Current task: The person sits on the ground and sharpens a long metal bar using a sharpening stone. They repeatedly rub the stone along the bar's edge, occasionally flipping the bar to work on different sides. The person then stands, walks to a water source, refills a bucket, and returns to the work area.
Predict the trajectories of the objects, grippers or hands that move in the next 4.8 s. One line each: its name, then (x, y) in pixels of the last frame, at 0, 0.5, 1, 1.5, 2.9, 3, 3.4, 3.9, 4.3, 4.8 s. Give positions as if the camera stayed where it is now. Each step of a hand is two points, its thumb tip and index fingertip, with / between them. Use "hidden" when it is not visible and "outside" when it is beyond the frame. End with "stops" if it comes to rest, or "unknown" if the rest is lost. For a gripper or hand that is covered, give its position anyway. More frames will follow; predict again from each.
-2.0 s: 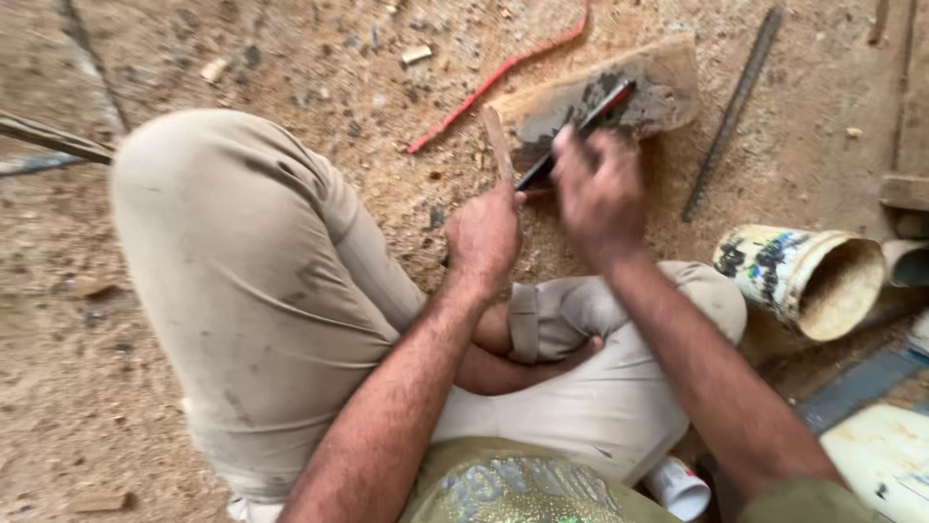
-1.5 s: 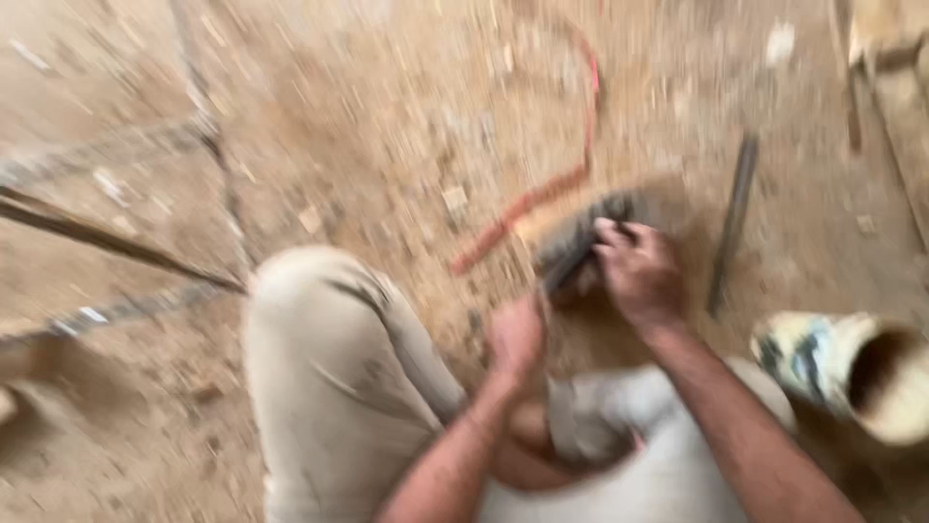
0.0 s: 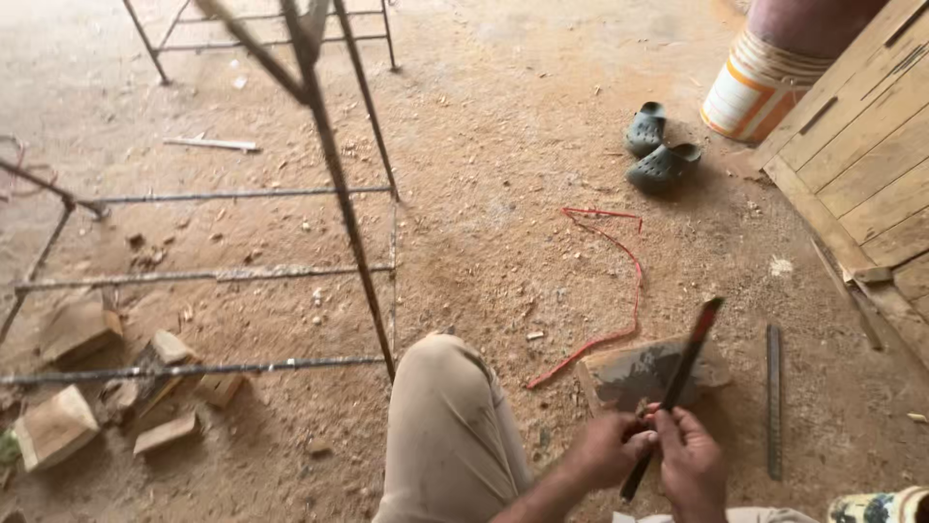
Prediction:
long dark metal blade with red mark: (672, 398) (620, 404) (626, 441) (649, 440) (672, 435) (673, 434) (673, 433) (668, 443) (640, 444) (621, 431)
left hand: (646, 443)/(645, 446) (607, 388)/(619, 399) (601, 389)/(605, 396) (641, 415)/(644, 423) (668, 474)/(667, 453) (668, 471)/(665, 452) (666, 473)/(664, 452) (673, 475)/(657, 446) (646, 468)/(638, 455) (614, 450)/(618, 461)
right hand: (662, 415)/(651, 410) (643, 454)/(639, 443) (652, 491)/(641, 476) (665, 488)/(657, 473) (683, 496)/(675, 481) (683, 497)/(675, 481) (682, 497)/(675, 482) (683, 498)/(668, 485) (636, 493)/(633, 481) (642, 458)/(654, 451)

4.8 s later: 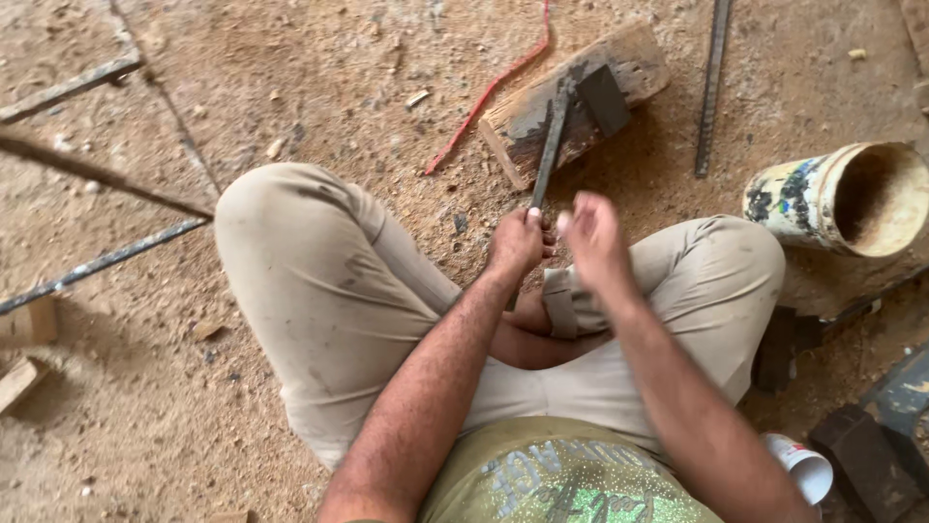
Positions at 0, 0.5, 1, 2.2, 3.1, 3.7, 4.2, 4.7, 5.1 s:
long dark metal blade with red mark: (540, 190) (542, 172) (543, 170) (540, 162) (548, 154) (533, 164) (540, 169) (533, 170) (546, 174)
small dark sharpening stone: (602, 100) (600, 88) (603, 149) (562, 140) (556, 168) (569, 92) (583, 97) (572, 102) (557, 161)
left hand: (534, 216)/(541, 223) (531, 209)/(537, 222) (533, 209)/(540, 224) (531, 200)/(536, 215) (531, 201)/(538, 218) (525, 194)/(530, 213) (530, 203)/(540, 220) stops
right hand: (565, 221)/(577, 204) (595, 101)/(606, 75) (622, 133)/(598, 134) (542, 151)/(540, 138) (540, 163)/(543, 149) (557, 116)/(557, 94) (571, 111)/(583, 103) (558, 110)/(562, 98) (543, 179)/(542, 156)

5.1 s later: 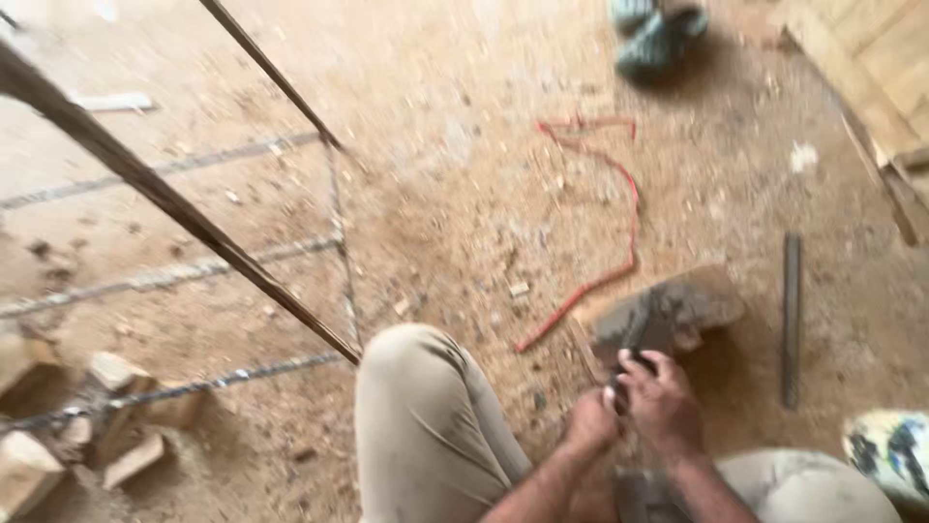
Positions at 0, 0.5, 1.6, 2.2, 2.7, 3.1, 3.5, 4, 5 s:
long dark metal blade with red mark: (624, 370) (620, 353) (620, 364) (608, 371) (613, 373) (614, 381) (618, 377) (603, 371) (625, 382)
small dark sharpening stone: (637, 365) (635, 357) (636, 353) (627, 346) (634, 355) (645, 354) (659, 323) (632, 318) (679, 410)
left hand: (610, 390)/(615, 408) (609, 388)/(613, 397) (615, 399)/(610, 405) (617, 393)/(606, 391) (620, 398)/(603, 397) (607, 407)/(603, 424) (609, 405)/(609, 422) (594, 398)/(595, 410) unknown
right hand: (623, 377)/(623, 358) (624, 371)/(628, 350) (621, 364)/(630, 343) (620, 357)/(625, 336) (618, 363)/(625, 343) (625, 369)/(632, 347) (639, 343)/(647, 326) (618, 335)/(623, 314) (680, 435)/(675, 417)

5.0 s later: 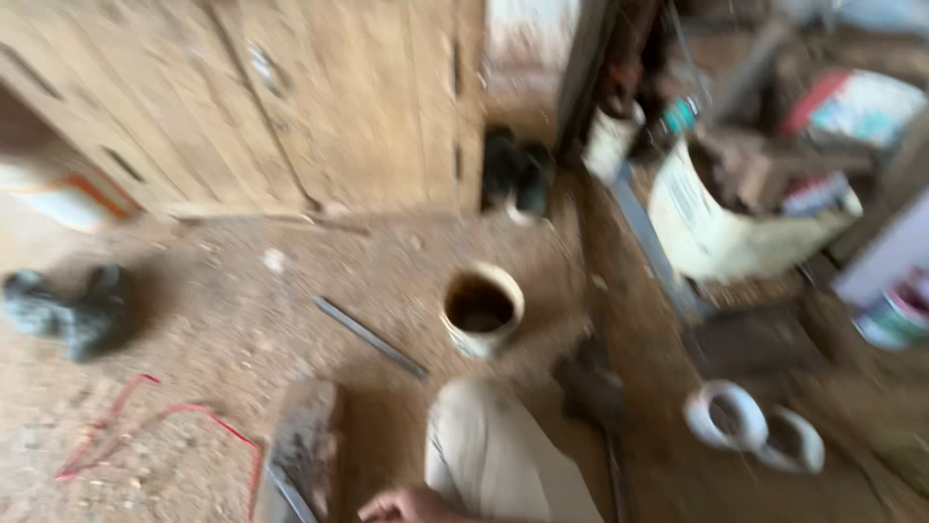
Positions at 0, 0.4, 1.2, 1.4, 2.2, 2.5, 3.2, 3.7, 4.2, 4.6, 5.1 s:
long dark metal blade with red mark: (347, 519) (357, 509) (311, 521) outside outside outside outside outside outside stops
small dark sharpening stone: (366, 501) (404, 494) outside (252, 488) outside (247, 490) outside outside outside (251, 486) (243, 490)
right hand: outside/(362, 516) (406, 471)/(393, 482) outside (260, 500)/(254, 489) outside (259, 503)/(255, 493) outside outside outside (259, 499)/(254, 490) (252, 500)/(244, 492)

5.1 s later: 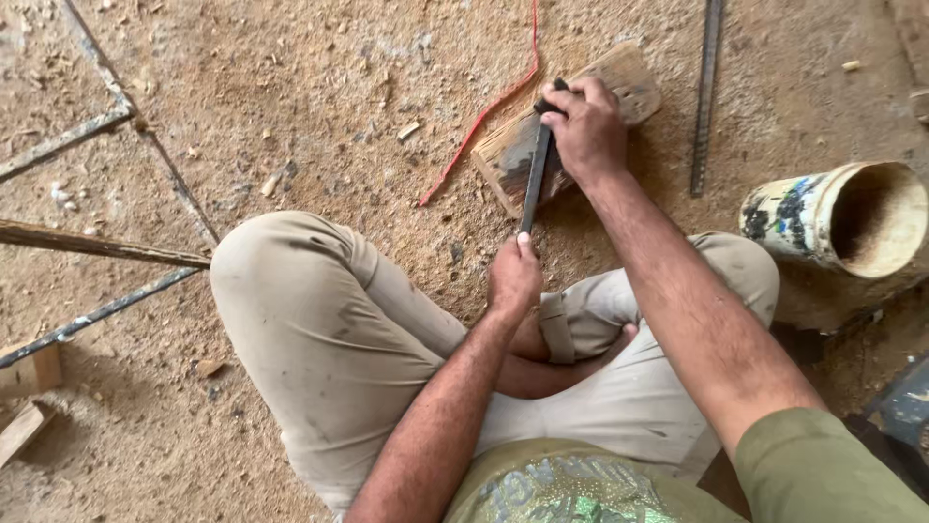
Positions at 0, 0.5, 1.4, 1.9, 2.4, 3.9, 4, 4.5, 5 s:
long dark metal blade with red mark: (531, 196) (539, 197) (540, 197) (487, 162) (533, 224) (547, 202) (546, 195) (551, 178) (553, 183)
small dark sharpening stone: (552, 97) (564, 95) (561, 211) (622, 246) (612, 265) (608, 239) (573, 229) (544, 202) (546, 210)
left hand: (525, 240)/(533, 253) (530, 243)/(536, 259) (532, 233)/(536, 243) (527, 202)/(533, 196) (582, 237)/(576, 241) (541, 238)/(543, 246) (543, 240)/(547, 248) (536, 235)/(543, 241) (536, 236)/(544, 242)
right hand: (547, 115)/(549, 101) (551, 119)/(558, 104) (554, 214)/(557, 189) (644, 215)/(621, 200) (622, 240)/(626, 215) (586, 231)/(604, 198) (563, 236)/(579, 203) (536, 215)/(537, 199) (532, 213)/(534, 195)

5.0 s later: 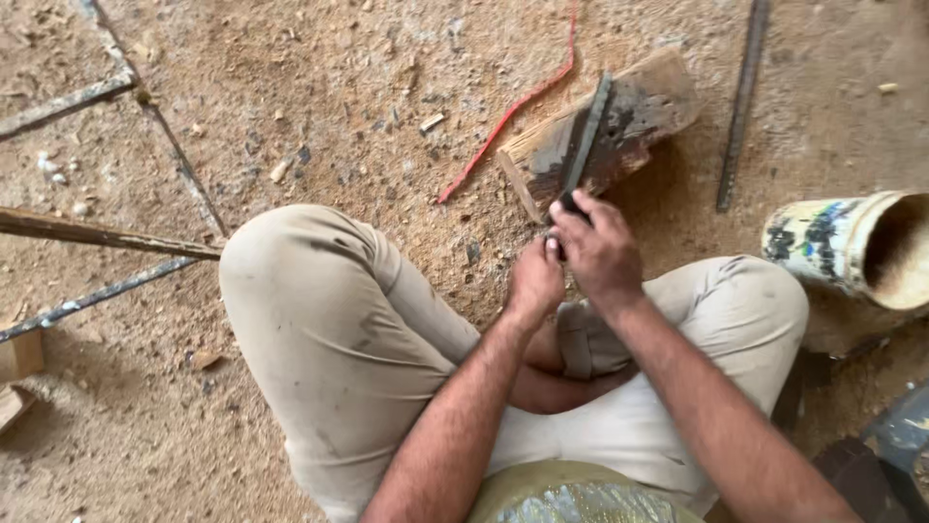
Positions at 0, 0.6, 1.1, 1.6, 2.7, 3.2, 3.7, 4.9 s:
long dark metal blade with red mark: (575, 177) (558, 195) (576, 168) (575, 186) (574, 190) (575, 178) (564, 207) (570, 186)
small dark sharpening stone: (570, 206) (572, 169) (572, 193) (571, 212) (572, 217) (576, 194) (595, 138) (567, 209)
left hand: (553, 232)/(559, 238) (549, 237)/(554, 244) (552, 242)/(560, 252) (551, 252)/(561, 267) stops
right hand: (556, 208)/(558, 190) (574, 181)/(569, 172) (561, 206)/(558, 191) (563, 207)/(559, 197) (567, 205)/(563, 194) (569, 194)/(572, 176) (587, 147)/(582, 145) (567, 208)/(560, 195)

